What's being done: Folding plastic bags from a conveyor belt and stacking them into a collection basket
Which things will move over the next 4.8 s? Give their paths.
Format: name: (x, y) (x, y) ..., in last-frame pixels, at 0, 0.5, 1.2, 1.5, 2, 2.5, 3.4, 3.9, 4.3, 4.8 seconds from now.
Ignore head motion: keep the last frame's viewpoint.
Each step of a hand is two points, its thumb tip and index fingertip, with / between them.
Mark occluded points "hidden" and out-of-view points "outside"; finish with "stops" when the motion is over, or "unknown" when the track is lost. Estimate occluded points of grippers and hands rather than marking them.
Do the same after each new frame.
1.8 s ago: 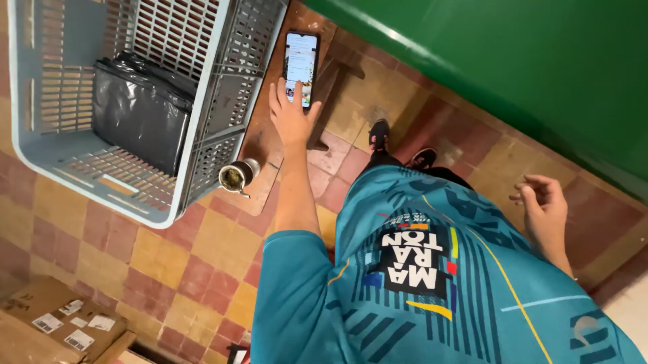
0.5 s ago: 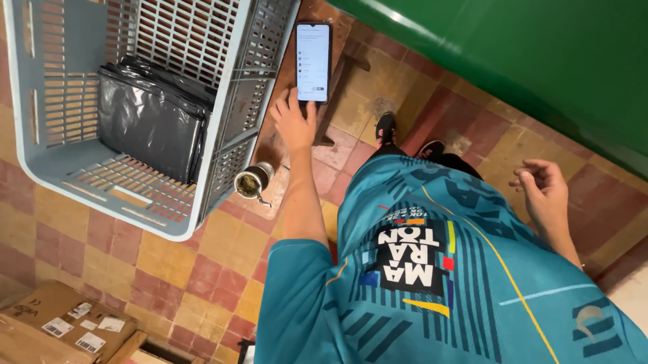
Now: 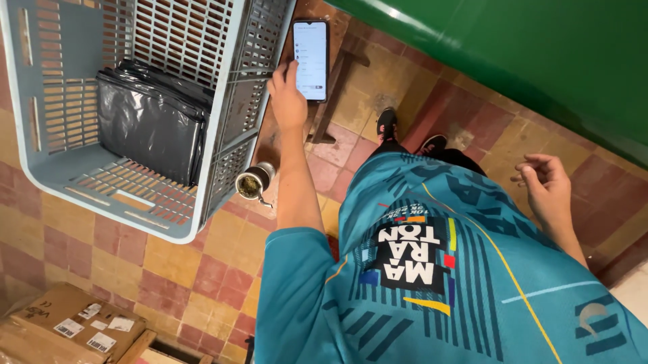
left hand: (287, 93)/(296, 62) (303, 119)/(301, 111) (474, 98)/(465, 103) (493, 72)/(493, 74) (501, 8)/outside (476, 20)/outside (475, 11)/outside (459, 15)/outside (428, 14)/(427, 12) (425, 23)/(421, 25)
right hand: (525, 167)/(527, 158) (523, 163)/(522, 156) (567, 145)/(572, 136) (622, 129)/(630, 120) outside (622, 89)/outside (606, 89)/outside (606, 94)/outside (618, 107)/(636, 103) (587, 107)/(587, 109)

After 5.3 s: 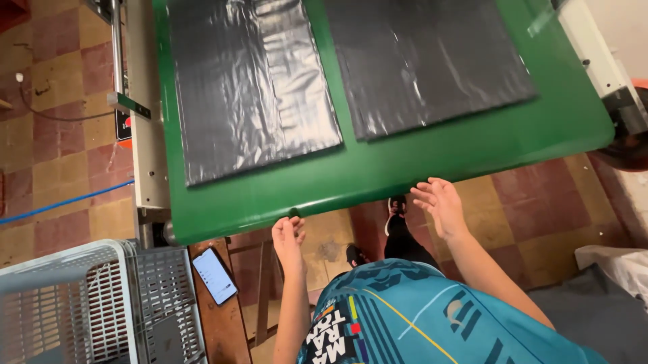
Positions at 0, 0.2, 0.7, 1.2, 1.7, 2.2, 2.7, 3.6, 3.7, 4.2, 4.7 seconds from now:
black plastic bag: (253, 89) (253, 89) (267, 99) (287, 97) (297, 61) (299, 41) (307, 59) (312, 118) (308, 123) (310, 139) (319, 140)
black plastic bag: (430, 63) (430, 63) (463, 38) (488, 84) stops
left hand: (285, 220)/(287, 219) (276, 223)/(284, 221) (244, 231)/(248, 219) unknown
right hand: (437, 181)/(432, 181) (445, 177)/(433, 182) (444, 122)/(445, 76) (371, 164)/(365, 160) (353, 49)/(352, 49) outside outside (314, 100)/(324, 65) (335, 93)/(346, 55) (298, 196)/(296, 186) (364, 163)/(361, 159)

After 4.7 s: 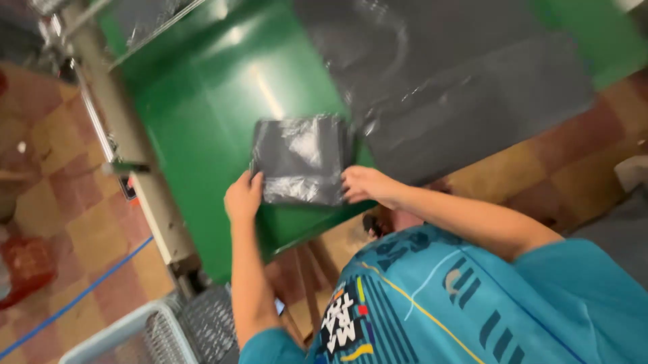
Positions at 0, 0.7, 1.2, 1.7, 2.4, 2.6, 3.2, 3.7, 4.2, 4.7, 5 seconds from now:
black plastic bag: (302, 160) (289, 171) stops
black plastic bag: (446, 81) (424, 62) (618, 59) outside outside outside (433, 3) (452, 8) outside (506, 3) (407, 82)
left hand: (260, 169)/(253, 177) (398, 126)/(375, 101) (506, 220)/(486, 205) (327, 4)/(325, 8) outside outside (340, 47)/(326, 44) (435, 105)/(428, 108) outside outside (374, 121)/(357, 129)
right hand: (349, 171)/(344, 167) (535, 71)/(535, 70) outside outside outside outside outside/(517, 1) (510, 60)/(491, 32) (572, 12)/(564, 30) (550, 16)/(534, 20) (446, 82)/(442, 79)

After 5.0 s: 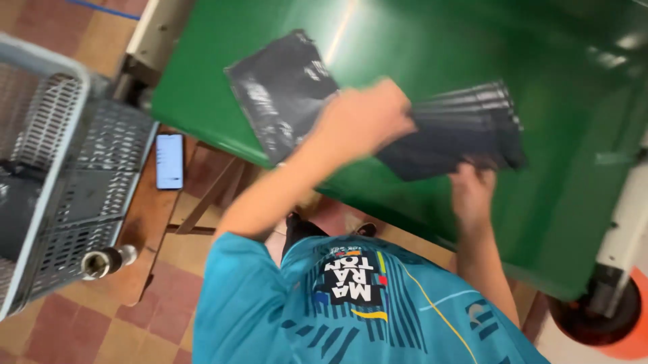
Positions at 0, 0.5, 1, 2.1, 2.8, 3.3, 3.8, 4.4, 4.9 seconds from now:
black plastic bag: (456, 131) (368, 124) (365, 134) outside (22, 224) stops
black plastic bag: outside outside outside outside outside outside outside (330, 91) (371, 106)
black plastic bag: outside outside outside outside outside outside outside (557, 211) outside
left hand: (413, 120)/(392, 110) (344, 75)/(325, 67) (347, 89)/(343, 74) outside (248, 299)/(246, 299) (340, 201)/(339, 198) (317, 188)/(317, 192) (269, 180)/(276, 185) (244, 210)/(244, 191)
right hand: (461, 168)/(462, 163) (376, 158)/(380, 161) (382, 176)/(388, 171) outside (390, 209)/(390, 203) (456, 282)/(464, 275) (444, 273)/(440, 266) (453, 248)/(448, 248) (404, 205)/(417, 162)

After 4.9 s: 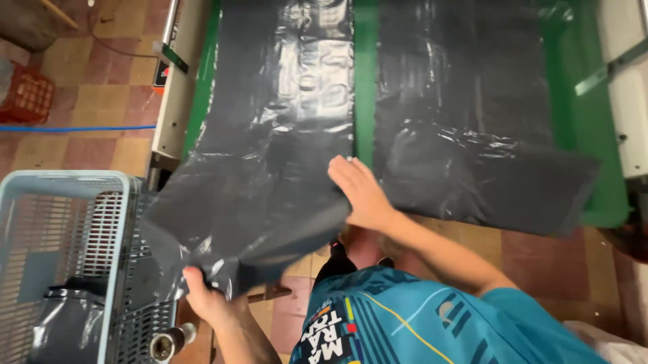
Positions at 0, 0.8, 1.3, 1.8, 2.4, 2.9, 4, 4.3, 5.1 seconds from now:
black plastic bag: (268, 147) (333, 90) (352, 106) (348, 125) (338, 155) (332, 164) (342, 171) (315, 172) (341, 151)
black plastic bag: (471, 116) (471, 116) (471, 116) (471, 116) (471, 116) (471, 116) (471, 116) (509, 188) outside
left hand: (188, 270)/(195, 254) (258, 164)/(245, 172) (274, 176)/(257, 172) (366, 120)/(359, 93) (221, 101)/(233, 106) (323, 149)/(307, 118) (304, 159)/(291, 164) (359, 182)/(354, 168) (482, 319)/(501, 325)
right hand: (333, 217)/(333, 175) (395, 115)/(404, 115) (428, 166)/(434, 162) (400, 38)/outside (414, 182)/(404, 175) (309, 147)/(323, 115) (390, 207)/(378, 204) (552, 243)/(579, 213) outside

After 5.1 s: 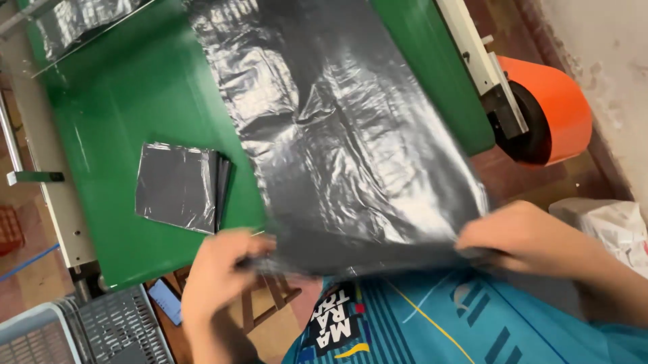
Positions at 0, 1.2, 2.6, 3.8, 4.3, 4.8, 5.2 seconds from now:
black plastic bag: (344, 142) (329, 39) (335, 80) (387, 71) (264, 126) (263, 142) (278, 129)
left hand: (261, 255)/(270, 254) (220, 18)/(217, 29) (305, 151)/(301, 150) (319, 76)/(314, 74) (178, 142)/(178, 148) (215, 136)/(203, 142) (243, 124)/(229, 126)
right hand: (476, 257)/(462, 251) outside (348, 127)/(329, 104) (404, 86)/(407, 80) (284, 128)/(284, 122) (265, 160)/(259, 132) (274, 203)/(254, 183)

